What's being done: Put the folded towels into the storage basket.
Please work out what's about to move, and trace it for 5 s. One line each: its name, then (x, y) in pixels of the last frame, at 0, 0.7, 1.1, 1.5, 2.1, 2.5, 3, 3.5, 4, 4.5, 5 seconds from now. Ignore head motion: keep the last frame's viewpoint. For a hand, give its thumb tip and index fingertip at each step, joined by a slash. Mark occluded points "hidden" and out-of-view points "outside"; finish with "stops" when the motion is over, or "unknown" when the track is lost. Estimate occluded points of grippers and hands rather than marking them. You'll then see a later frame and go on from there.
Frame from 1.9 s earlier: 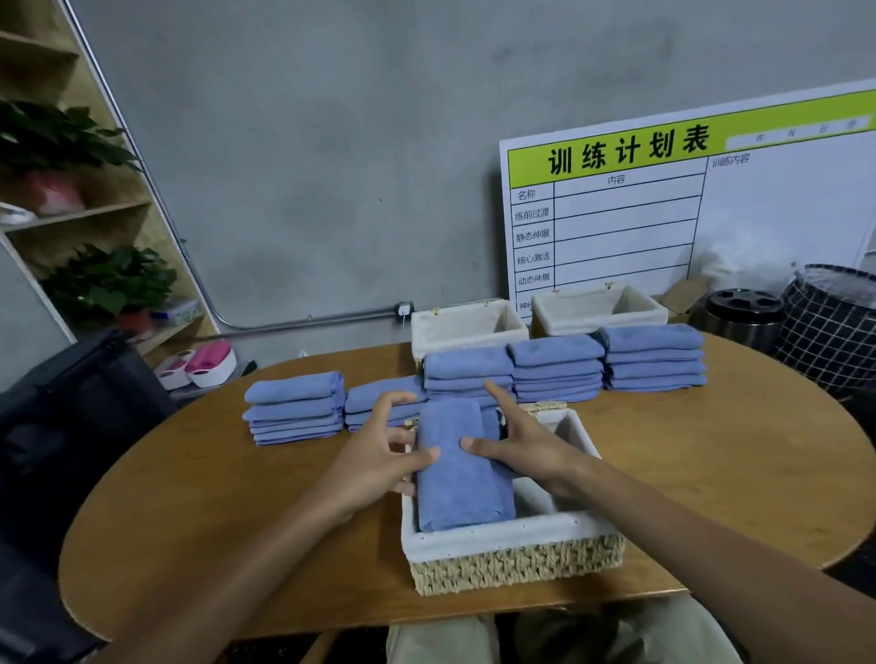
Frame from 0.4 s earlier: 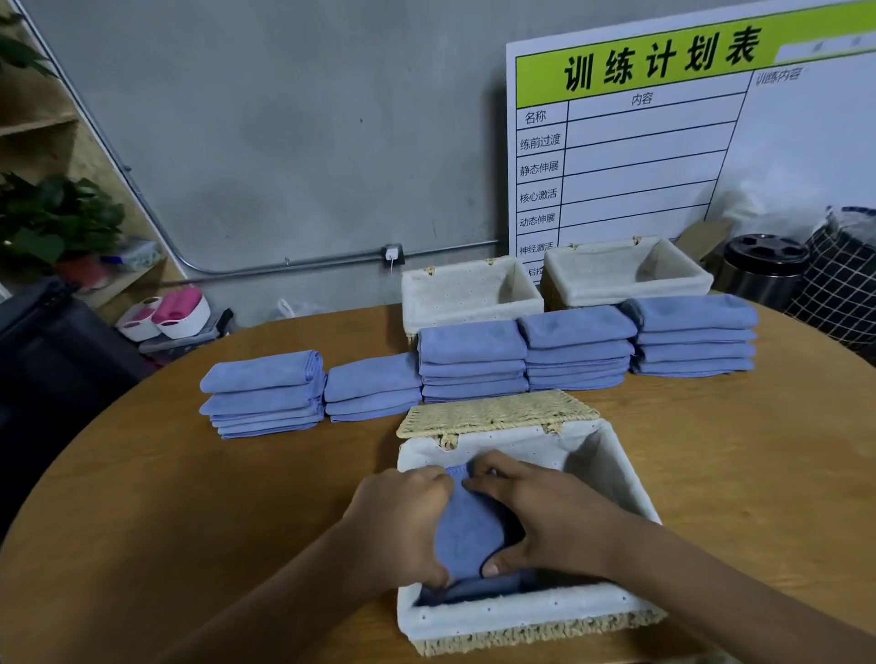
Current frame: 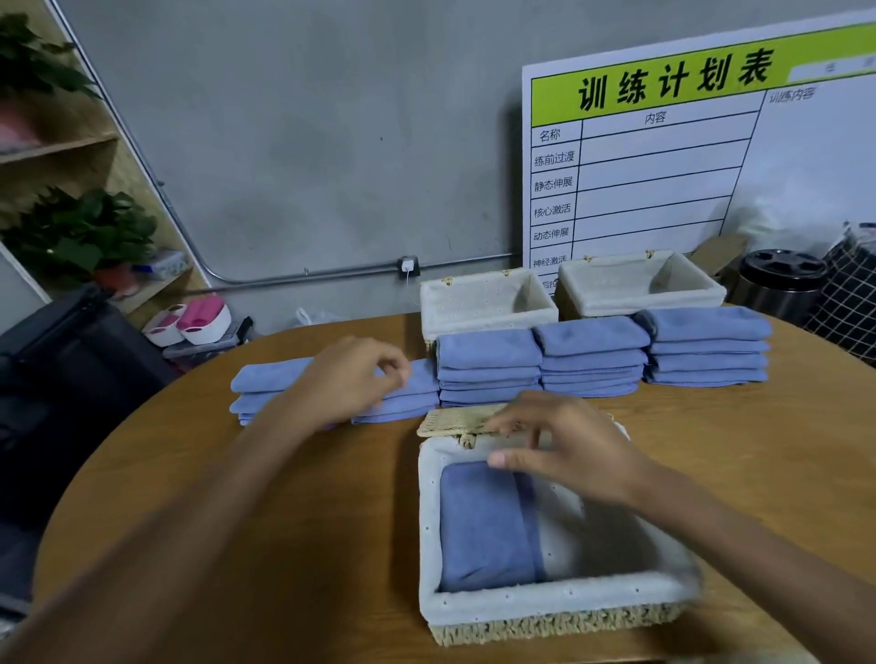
folded blue towels: (400, 392) (390, 390) (426, 345) (557, 484) (559, 513) (555, 516) (553, 515) (560, 514) stops
folded blue towels: (489, 353) (489, 353) (489, 353) (489, 353) (489, 353) (489, 353) (489, 353) (489, 353) (484, 363) (481, 342) (490, 444)
left hand: (404, 371)/(412, 382) (395, 384)/(385, 372) (430, 340)/(426, 311) (543, 460)/(515, 400) (571, 510)/(548, 477) (564, 555)/(549, 459) (564, 565)/(543, 467) (509, 339)/(516, 351) (491, 357)/(490, 343) (494, 324)/(474, 309) (477, 425)/(457, 368)
right hand: (488, 462)/(484, 432) (483, 396)/(483, 404) (475, 363)/(481, 323) (563, 462)/(580, 367) (589, 484)/(550, 404) (579, 543)/(557, 471) (586, 558)/(562, 480) (564, 411)/(560, 381) (518, 369)/(522, 355) (522, 336)/(526, 306) (513, 418)/(533, 348)

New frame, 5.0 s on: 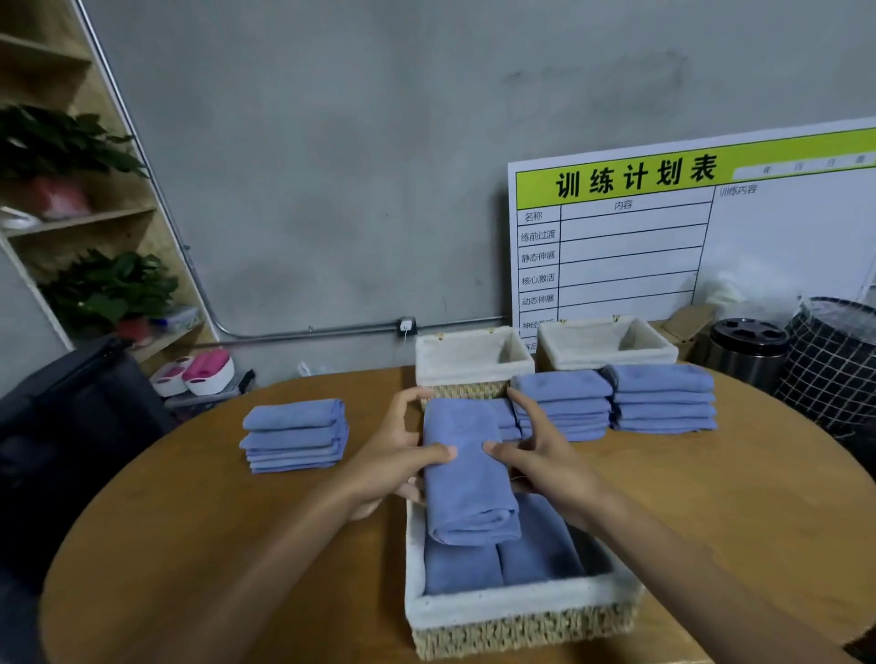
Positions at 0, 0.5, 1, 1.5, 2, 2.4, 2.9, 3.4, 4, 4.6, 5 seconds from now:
folded blue towels: (468, 470) (461, 523) (462, 532) (459, 534) (459, 536) (449, 547) stops
folded blue towels: (504, 419) (504, 419) (504, 419) (504, 419) (504, 419) (504, 419) (469, 426) (468, 402) (516, 485) (531, 519) (535, 528)
left hand: (455, 449)/(440, 402) (452, 510)/(452, 475) (452, 535)/(448, 488) (451, 572)/(448, 481) (454, 589)/(450, 482) (446, 404)/(446, 418) (474, 406)/(468, 406) (475, 391)/(473, 374) (501, 457)/(477, 437) (527, 515)/(519, 482) (529, 546)/(522, 481)
right hand: (485, 443)/(504, 387) (487, 504)/(502, 497) (467, 526)/(465, 487) (471, 564)/(461, 479) (472, 572)/(462, 479) (483, 447)/(488, 426) (486, 432)/(494, 426) (488, 431)/(497, 423) (524, 464)/(541, 400) (537, 506)/(526, 434) (539, 541)/(521, 477)

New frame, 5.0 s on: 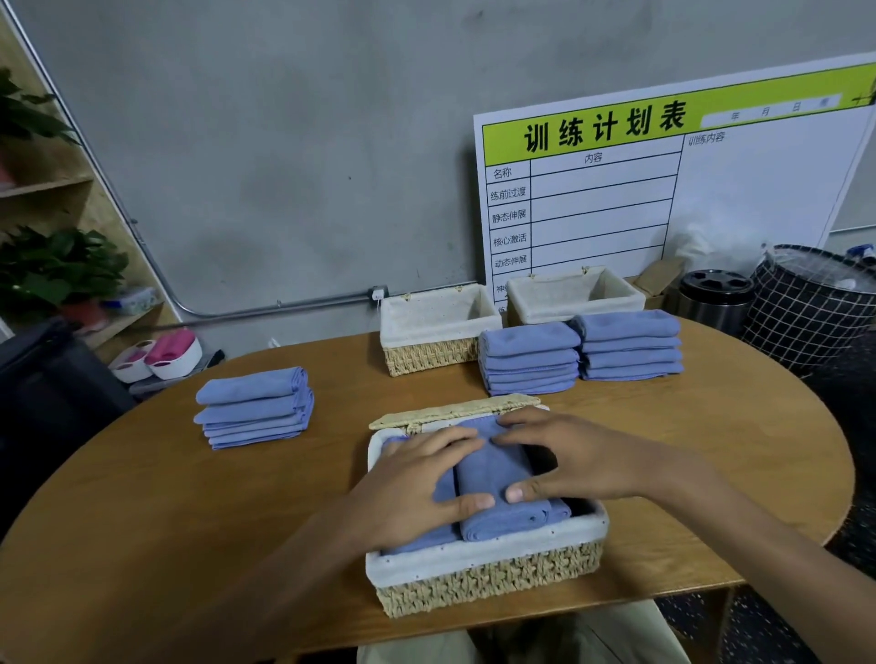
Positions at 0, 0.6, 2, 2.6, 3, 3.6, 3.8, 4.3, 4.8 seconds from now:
wicker basket with white liner: (485, 520) (485, 520) (433, 461) (310, 308) (306, 317) (315, 343) stops
folded blue towels: (500, 479) (498, 477) (335, 324) stops
left hand: (491, 497)/(486, 434) (500, 520)/(487, 428) (391, 541)/(325, 404) (265, 326)/(234, 241) (279, 331)/(257, 268) (295, 344)/(278, 288) (339, 384)/(349, 303) (469, 444)/(468, 353) (525, 377)/(511, 317)
right hand: (502, 491)/(486, 430) (516, 510)/(497, 429) (470, 517)/(489, 359) (331, 313)/(362, 237) (319, 319)/(342, 261) (340, 332)/(348, 289) (357, 341)/(368, 302) (486, 394)/(495, 337) (524, 370)/(531, 328)

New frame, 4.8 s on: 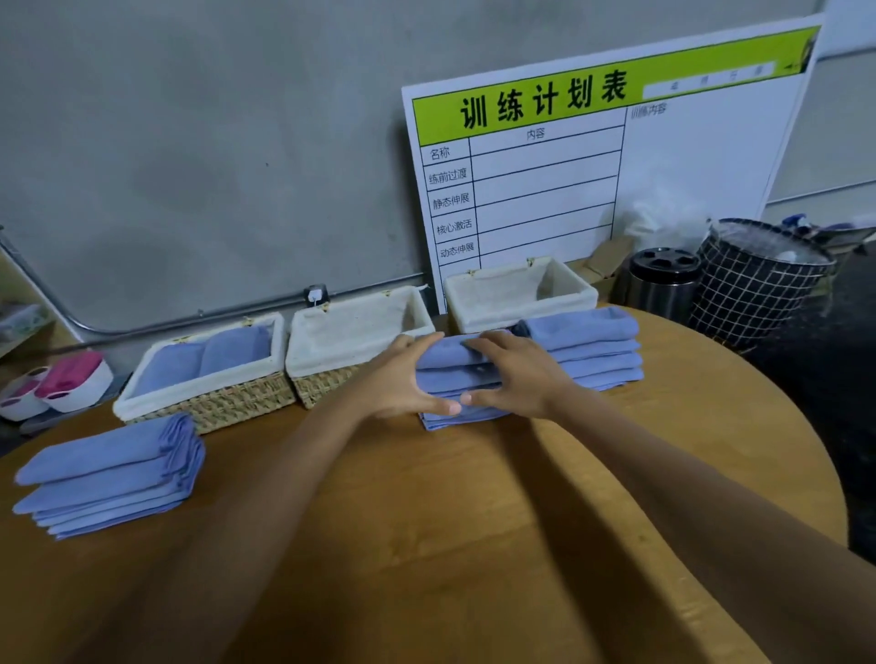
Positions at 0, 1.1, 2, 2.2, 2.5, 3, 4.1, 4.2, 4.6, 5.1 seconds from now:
wicker basket with white liner: (359, 342) (358, 337) (304, 431) (305, 518) (329, 552) (336, 545) stops
folded blue towels: (463, 360) (463, 360) (463, 360) (463, 360) (463, 360) (463, 360) (464, 326) (444, 302) (248, 478) (265, 535)
left hand: (461, 407)/(442, 330) (345, 344)/(297, 300) (246, 516)/(118, 389) (233, 650)/(103, 510) outside/(168, 559) (198, 576)/(157, 490) (468, 341)/(459, 295) (449, 316)/(435, 258) (207, 472)/(191, 393) (250, 559)/(273, 505)
right hand: (461, 395)/(468, 340) (393, 338)/(414, 281) (382, 474)/(426, 312) (381, 580)/(422, 424) (386, 613)/(428, 468) (452, 526)/(468, 428) (498, 360)/(505, 331) (484, 320)/(516, 281) (249, 462)/(307, 366) (271, 542)/(275, 433)

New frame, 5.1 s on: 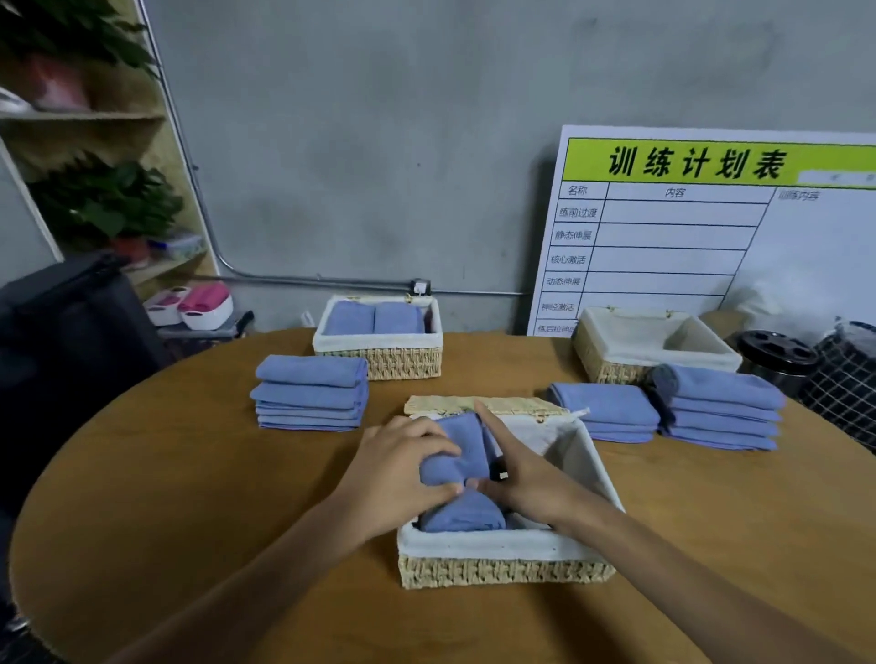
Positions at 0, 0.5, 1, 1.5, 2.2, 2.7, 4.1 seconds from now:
folded blue towels: (458, 472) (464, 484) (461, 493) stops
folded blue towels: (605, 412) (605, 412) (605, 412) (605, 412) (599, 407) (574, 352) (526, 490)
left hand: (468, 484)/(464, 451) (450, 518)/(448, 458) (457, 527)/(460, 462) (479, 432)/(469, 434) (610, 403)/(599, 384) (567, 326)/(535, 328) (522, 524)/(514, 441)
right hand: (464, 479)/(475, 396) (476, 502)/(463, 439) (481, 521)/(471, 464) (563, 425)/(549, 414) (634, 423)/(625, 418) (610, 335)/(619, 339) (548, 512)/(535, 455)

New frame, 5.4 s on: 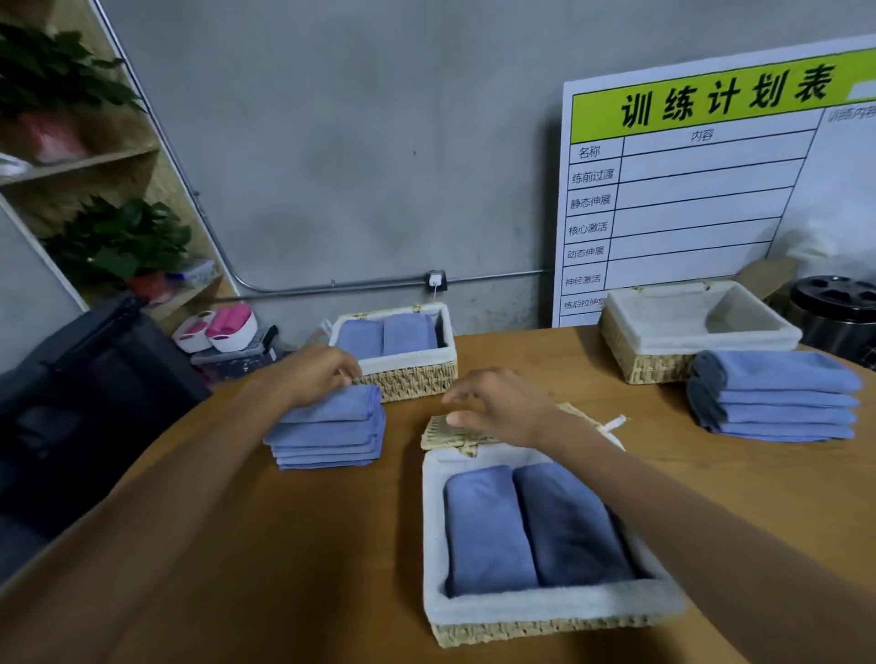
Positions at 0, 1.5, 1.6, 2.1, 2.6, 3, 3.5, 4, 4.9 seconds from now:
folded blue towels: (328, 409) (484, 507) (485, 511) (482, 512) (485, 525) (484, 525) (484, 532) stops
folded blue towels: (327, 450) (327, 450) (327, 450) (327, 450) (327, 450) (327, 450) (327, 450) (331, 439) (585, 506)
left hand: (342, 384)/(354, 379) (467, 492)/(463, 442) (474, 504)/(473, 453) (474, 506)/(473, 451) (480, 543)/(470, 466) (473, 566)/(467, 467) (377, 396)/(381, 407) (347, 432)/(359, 421) (561, 466)/(526, 422)
right hand: (445, 418)/(444, 404) (488, 496)/(502, 411) (487, 501)/(497, 414) (488, 502)/(499, 416) (492, 545)/(482, 455) (498, 560)/(487, 464) (472, 426)/(478, 417) (464, 407)/(465, 407) (592, 483)/(600, 387)

